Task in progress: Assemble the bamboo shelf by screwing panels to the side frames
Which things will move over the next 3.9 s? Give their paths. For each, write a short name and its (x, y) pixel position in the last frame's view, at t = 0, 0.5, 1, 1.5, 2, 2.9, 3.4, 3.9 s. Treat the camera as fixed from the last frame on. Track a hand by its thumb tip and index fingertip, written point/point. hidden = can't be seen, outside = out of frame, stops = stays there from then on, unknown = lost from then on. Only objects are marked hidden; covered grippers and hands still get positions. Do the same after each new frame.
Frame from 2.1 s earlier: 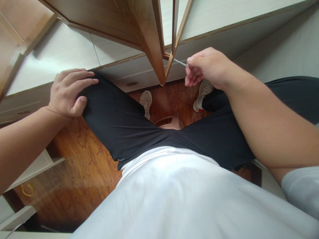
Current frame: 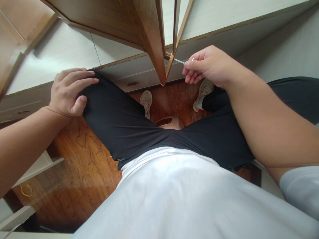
right hand: (184, 67)/(186, 75) (185, 69)/(187, 72) (188, 70)/(189, 67) (189, 68)/(192, 60) (190, 69)/(195, 58) (189, 69)/(197, 59) (189, 69)/(196, 61) (189, 70)/(196, 61)

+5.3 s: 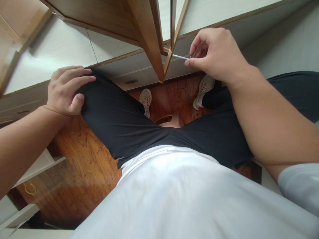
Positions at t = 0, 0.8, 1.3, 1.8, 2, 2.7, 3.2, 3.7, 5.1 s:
left hand: (85, 98)/(97, 78) (85, 99)/(96, 78) (86, 98)/(97, 78) (82, 95)/(91, 74) stops
right hand: (187, 67)/(193, 59) (187, 66)/(191, 60) (187, 66)/(191, 62) (187, 66)/(191, 62) (187, 66)/(190, 63) (187, 66)/(190, 63) (187, 66)/(190, 64) (187, 66)/(189, 64) (187, 65)/(189, 67)

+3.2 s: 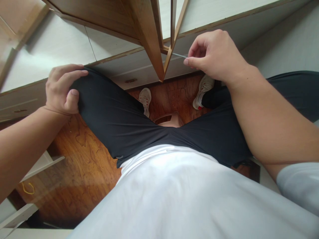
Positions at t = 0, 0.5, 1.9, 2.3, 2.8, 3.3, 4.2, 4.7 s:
right hand: (187, 65)/(190, 62) (187, 65)/(189, 63) (186, 64)/(189, 66) (187, 63)/(188, 67) (187, 63)/(190, 69) (187, 63)/(190, 70) (187, 61)/(188, 71) (185, 60)/(186, 69)

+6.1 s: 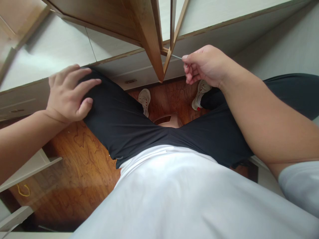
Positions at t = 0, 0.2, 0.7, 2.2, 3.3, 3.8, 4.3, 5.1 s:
left hand: (93, 102)/(102, 83) (103, 114)/(118, 103) (101, 114)/(114, 101) (101, 112)/(114, 99) stops
right hand: (182, 60)/(187, 71) (181, 59)/(187, 71) (179, 58)/(187, 69) (180, 63)/(185, 61) (184, 74)/(184, 63) (184, 72)/(187, 63) stops

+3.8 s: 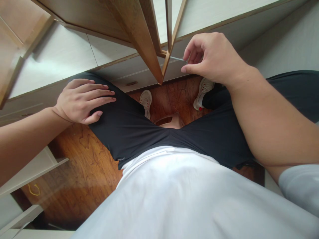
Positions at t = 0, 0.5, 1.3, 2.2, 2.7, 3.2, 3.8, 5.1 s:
right hand: (183, 73)/(186, 64) (183, 72)/(187, 64) (183, 71)/(187, 65) (184, 69)/(187, 66) (183, 67)/(186, 66) (184, 64)/(185, 65) (184, 63)/(185, 67) (187, 61)/(188, 71)

